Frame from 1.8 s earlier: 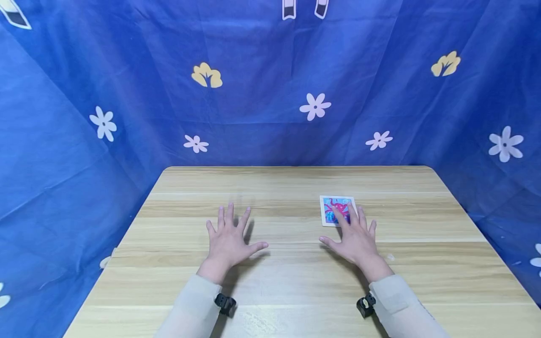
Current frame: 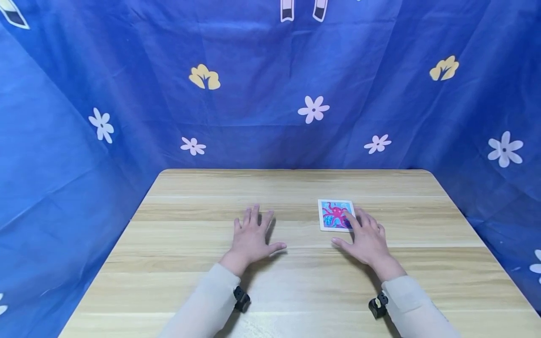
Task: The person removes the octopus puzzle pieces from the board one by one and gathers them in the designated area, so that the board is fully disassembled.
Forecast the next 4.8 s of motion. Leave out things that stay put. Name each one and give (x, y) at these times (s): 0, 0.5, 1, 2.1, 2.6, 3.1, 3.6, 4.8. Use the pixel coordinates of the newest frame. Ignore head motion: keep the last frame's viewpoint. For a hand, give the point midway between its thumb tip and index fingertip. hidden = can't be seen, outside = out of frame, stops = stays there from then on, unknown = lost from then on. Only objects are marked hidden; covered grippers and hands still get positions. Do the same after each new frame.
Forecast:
square wooden octopus puzzle board: (337, 215) (337, 215) (337, 215) (340, 218) (341, 218) (332, 218) (320, 221) (295, 239)
blue corner puzzle piece with pink tentacle: (326, 206) (326, 206) (326, 206) (326, 206) (328, 208) (321, 208) (308, 211) (284, 229)
blue and pink edge puzzle piece: (336, 206) (336, 206) (336, 206) (336, 206) (338, 207) (330, 208) (319, 211) (295, 228)
pale blue corner puzzle piece: (346, 206) (346, 206) (346, 206) (346, 206) (348, 207) (340, 208) (329, 212) (305, 229)
blue side puzzle piece with pink tentacles: (327, 214) (327, 214) (327, 214) (327, 214) (329, 216) (322, 217) (309, 220) (284, 239)
left hand: (264, 227) (284, 229) (295, 227) (310, 224) (310, 224) (301, 224) (289, 229) (262, 249)
right hand: (326, 225) (335, 224) (339, 224) (341, 224) (340, 224) (332, 226) (321, 230) (298, 249)

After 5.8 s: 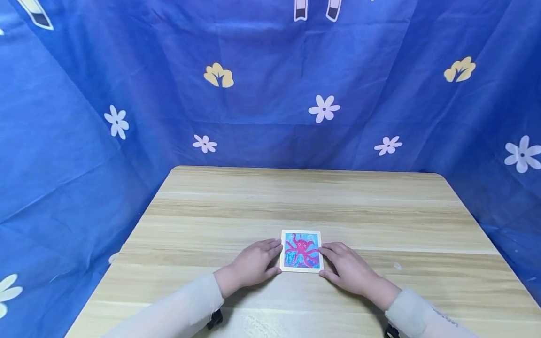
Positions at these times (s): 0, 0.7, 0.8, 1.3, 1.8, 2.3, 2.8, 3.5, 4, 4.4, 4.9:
right hand: (305, 261) (306, 254) (304, 252) (291, 243) (281, 239) (275, 239) (273, 238) (273, 238) (274, 238) (278, 236) (287, 238)

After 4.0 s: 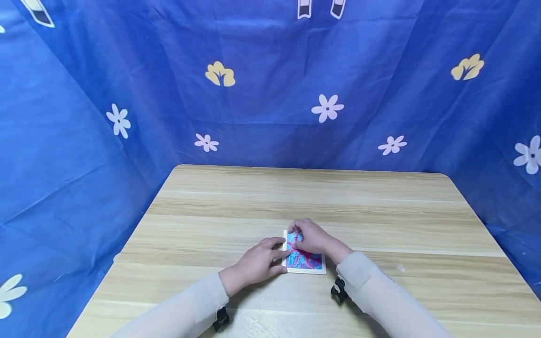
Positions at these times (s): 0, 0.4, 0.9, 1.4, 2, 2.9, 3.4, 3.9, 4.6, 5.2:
blue corner puzzle piece with pink tentacle: (292, 238) (293, 239) (302, 241) (321, 237) (335, 234) stops
left hand: (275, 263) (276, 264) (281, 271) (282, 271) (281, 270) (280, 270) (280, 269) (285, 269) (289, 273) (289, 273)
right hand: (277, 241) (281, 239) (290, 241) (309, 235) (323, 233) (324, 232) (314, 230) (300, 238) (292, 246) (289, 249)

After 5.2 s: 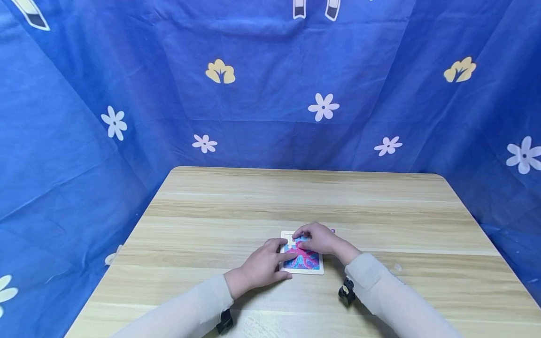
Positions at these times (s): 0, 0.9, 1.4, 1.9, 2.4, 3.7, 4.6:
blue and pink edge puzzle piece: (301, 239) (300, 237) (300, 237) (306, 232) (325, 231) (350, 234) (350, 235)
right hand: (281, 244) (287, 236) (287, 235) (295, 229) (313, 228) (339, 232) (333, 227)

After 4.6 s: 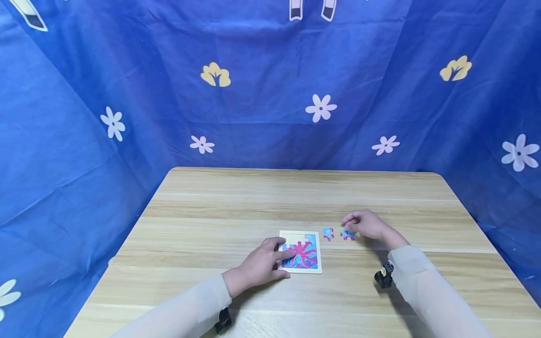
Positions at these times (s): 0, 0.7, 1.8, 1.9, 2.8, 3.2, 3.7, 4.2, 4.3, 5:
pale blue corner puzzle piece: (311, 239) (311, 239) (310, 239) (310, 239) (312, 241) (313, 240) (315, 239) (330, 231) (337, 230) (360, 235)
left hand: (278, 265) (281, 263) (287, 262) stops
right hand: (330, 226) (310, 228) (294, 241) (294, 242) (295, 245) (299, 239) (301, 235) (318, 227) (324, 226) (347, 232)

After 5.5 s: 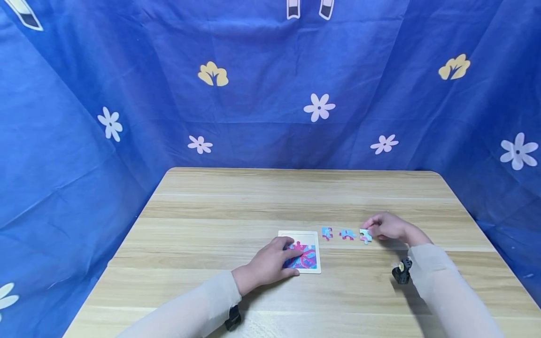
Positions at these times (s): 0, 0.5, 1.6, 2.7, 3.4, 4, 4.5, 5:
left hand: (287, 263) (287, 263) (286, 263) (266, 268) stops
right hand: (352, 232) (356, 233) (329, 222) (286, 237) (277, 247) stops

